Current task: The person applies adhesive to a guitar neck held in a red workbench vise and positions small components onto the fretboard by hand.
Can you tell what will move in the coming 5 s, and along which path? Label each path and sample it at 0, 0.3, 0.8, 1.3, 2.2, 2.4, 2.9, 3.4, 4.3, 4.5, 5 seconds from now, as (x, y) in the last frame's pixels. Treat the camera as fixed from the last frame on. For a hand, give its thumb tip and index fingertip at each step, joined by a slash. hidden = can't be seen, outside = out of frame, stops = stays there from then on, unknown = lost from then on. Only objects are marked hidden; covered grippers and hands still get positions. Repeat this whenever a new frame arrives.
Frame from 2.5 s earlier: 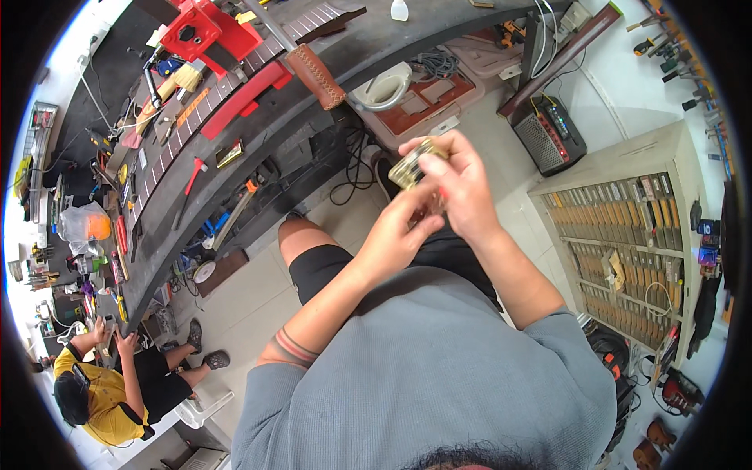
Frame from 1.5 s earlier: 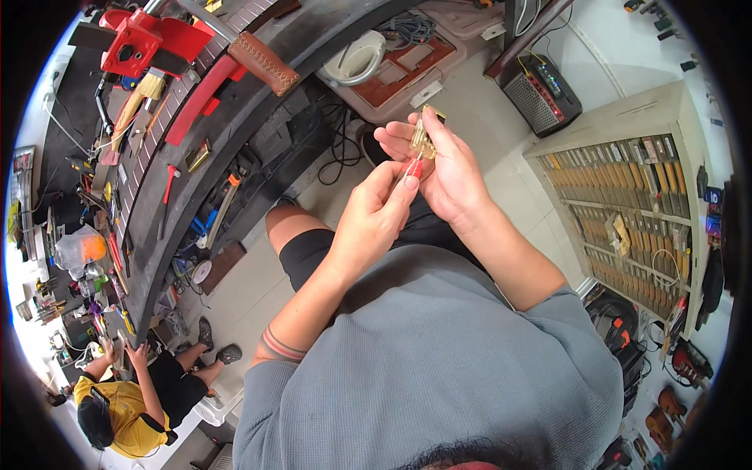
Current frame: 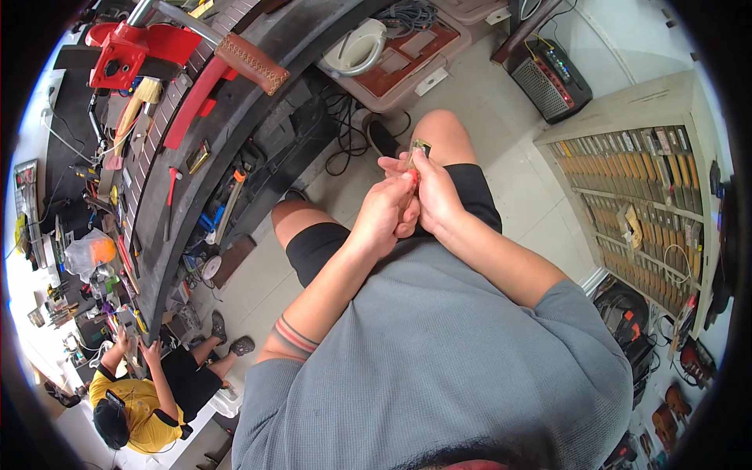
clear lighter insert with gold top: (419, 150) (417, 150) (409, 125) (389, 108) (402, 79) (393, 107) (403, 116) (404, 123) stops
butane refill canister with red cap: (414, 179) (411, 179) (397, 180) (362, 172) (374, 162) (383, 152) (390, 156) stops
left hand: (407, 171)/(413, 192) (406, 171)/(412, 192) (398, 177)/(405, 183) (359, 174)/(373, 175) (371, 159)/(389, 149) (379, 154)/(396, 161) (388, 150)/(401, 168) (394, 154)/(404, 179) (389, 158)/(399, 184) stops
right hand: (421, 146)/(402, 157) (417, 144)/(398, 155) (411, 120)/(390, 125) (387, 111)/(368, 106) (411, 71)/(377, 73) (407, 88)/(377, 95) (412, 102)/(385, 109) (409, 117)/(388, 125) (409, 120)/(387, 126) stops

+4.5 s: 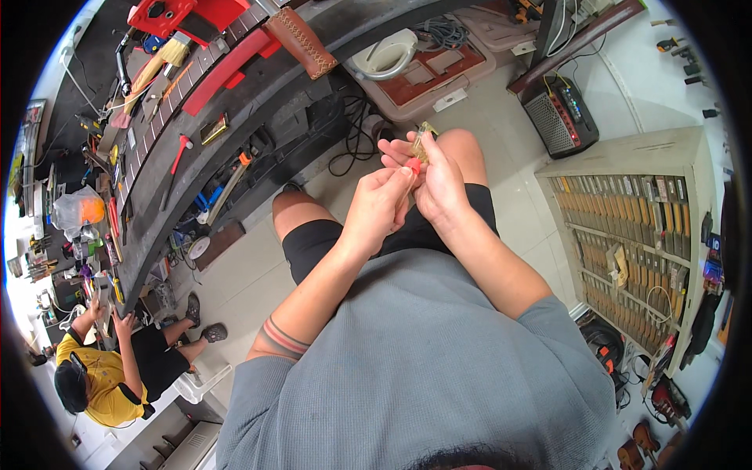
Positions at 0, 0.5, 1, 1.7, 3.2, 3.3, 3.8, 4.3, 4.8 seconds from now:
clear lighter insert with gold top: (423, 140) (422, 138) (422, 140) (526, 71) (553, 197) (542, 180) (539, 163) (549, 187) (549, 205)
butane refill canister with red cap: (411, 170) (412, 168) (412, 170) (397, 156) (540, 219) (530, 202) (535, 188) (545, 217) (663, 353)
left hand: (408, 165)/(414, 191) (408, 163)/(413, 188) (409, 162)/(412, 188) (399, 161)/(403, 158) (537, 213)/(549, 204) (528, 197)/(539, 186) (532, 203)/(541, 181) (543, 229)/(546, 206) (538, 218)/(541, 219)
right hand: (430, 133)/(408, 135) (426, 134)/(407, 137) (427, 137)/(408, 139) (529, 71)/(509, 53) (624, 226)/(596, 196) (641, 234)/(609, 192) (594, 236)/(597, 235) (524, 224)/(542, 203) (662, 357)/(664, 357)

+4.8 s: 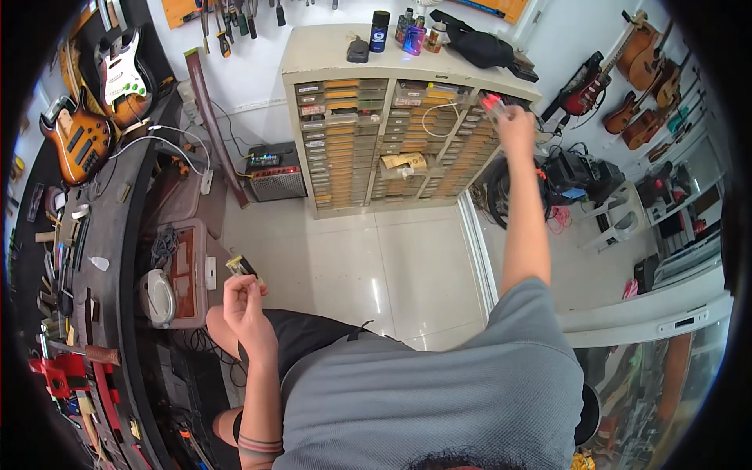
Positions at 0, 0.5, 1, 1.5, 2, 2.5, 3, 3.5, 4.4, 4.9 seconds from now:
clear lighter insert with gold top: (242, 269) (254, 275) (240, 284) (165, 389) outside outside (155, 447) (142, 428) (156, 442) (159, 437)
brass and brown lighter case: (135, 429) (135, 429) (135, 429) (135, 429) (140, 439) (164, 440) (170, 421) (162, 407) (168, 426) (168, 424)
left hand: (250, 282)/(251, 280) (263, 289)/(255, 287) (246, 295)/(222, 280) (163, 397)/(161, 387) outside outside (156, 455)/(155, 449) (141, 433)/(145, 434) (157, 446)/(162, 450) (162, 438)/(167, 443)
right hand: (499, 112)/(504, 108) (496, 118)/(502, 111) (460, 116)/(463, 109) (288, 467)/outside (149, 431)/(133, 431) (167, 437)/(154, 432) (166, 412)/(157, 420) (169, 408)/(159, 406) (178, 431)/(155, 422) (179, 429)/(156, 422)

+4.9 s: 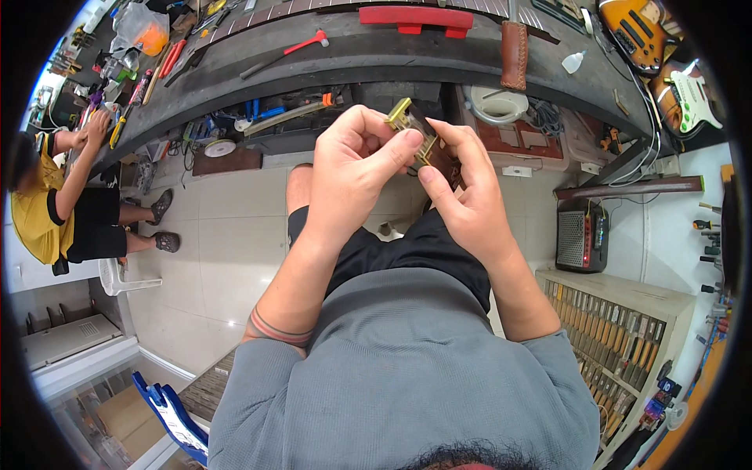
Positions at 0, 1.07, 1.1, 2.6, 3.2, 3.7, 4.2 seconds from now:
clear lighter insert with gold top: (411, 127) (434, 186) (434, 187) (431, 170) (422, 173) (436, 174) (445, 192)
brass and brown lighter case: (442, 160) (445, 187) (446, 187) (432, 176) (416, 183) (432, 184) (434, 197)
left hand: (411, 133)/(395, 135) (422, 176)/(433, 162) (423, 178)/(433, 164) (420, 183)/(425, 160) (406, 159)/(429, 173) (429, 188)/(446, 178) (436, 210)/(441, 187)
right hand: (425, 170)/(430, 123) (459, 139)/(428, 164) (460, 139)/(429, 164) (434, 181)/(431, 163) (455, 162)/(433, 149) (446, 168)/(426, 149) (492, 136)/(436, 141)

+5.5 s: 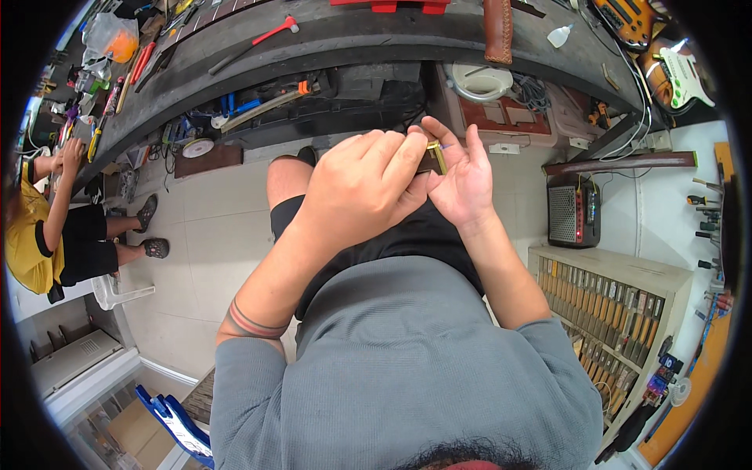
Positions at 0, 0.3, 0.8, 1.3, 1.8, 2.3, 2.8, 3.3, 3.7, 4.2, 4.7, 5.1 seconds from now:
clear lighter insert with gold top: (437, 155) (433, 136) (428, 131) (423, 140) (361, 102) (375, 101) (454, 102) (557, 135) (559, 137) (561, 139) stops
brass and brown lighter case: (425, 161) (422, 143) (416, 140) (414, 145) (360, 125) (364, 122) (430, 116) (530, 139) (533, 139) (536, 140) stops
small white glue bottle: (559, 36) (559, 36) (559, 36) (559, 36) (559, 36) (559, 36) (561, 39) (554, 159) stops
left hand: (418, 176)/(423, 140) (407, 158)/(417, 124) (404, 157)/(412, 112) (402, 165)/(406, 122) (371, 123)/(368, 106) (365, 114)/(368, 96) (451, 123)/(449, 100) (545, 141)/(548, 127) (550, 141)/(550, 126) (552, 143)/(553, 128) stops
right hand: (477, 125)/(426, 117) (466, 132)/(419, 128) (448, 144)/(401, 149) (431, 150)/(390, 159) (350, 220)/(337, 201) (355, 181)/(342, 164) (557, 40)/(579, 43) (547, 160)/(534, 156) (551, 166)/(535, 159) stops

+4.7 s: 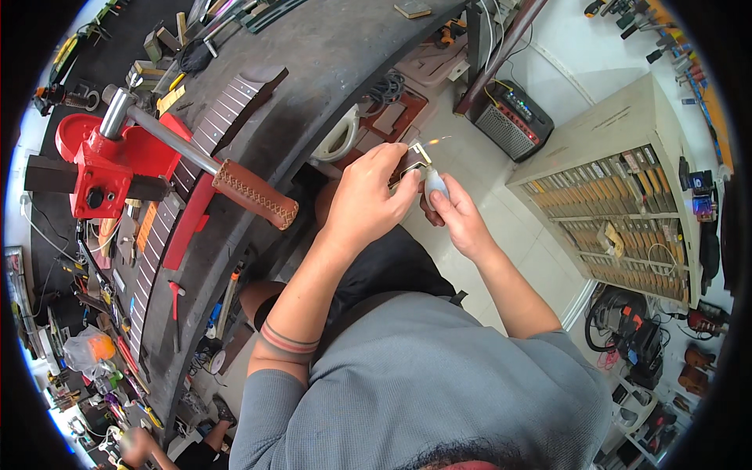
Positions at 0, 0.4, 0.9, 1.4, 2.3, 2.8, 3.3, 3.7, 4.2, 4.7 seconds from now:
clear lighter insert with gold top: (421, 153) (423, 153) (422, 153) (368, 234) hidden hidden hidden hidden hidden hidden
brass and brown lighter case: (408, 163) (410, 164) (411, 164) (370, 238) hidden hidden (141, 213) stops
small white glue bottle: (435, 184) (436, 185) (437, 183) (416, 156) (283, 56) stops
press lever with leather grip: (256, 195) (256, 195) (256, 195) (256, 195) (256, 195) (257, 167) (245, 177) hidden (215, 34) (163, 48)
left hand: (416, 172)/(405, 151) (417, 173)/(407, 151) (417, 173)/(407, 151) (365, 259)/(370, 238) (106, 242)/(84, 231) (97, 241)/(86, 233) (156, 291)/(126, 272) (163, 307)/(146, 289) (160, 318)/(142, 296) (165, 349)/(150, 341)
right hand: (434, 189)/(418, 190) (434, 189)/(419, 190) (435, 186)/(419, 188) (425, 155)/(423, 143) (362, 66)/(370, 43) (253, 160)/(265, 143) (249, 161)/(252, 136) unknown

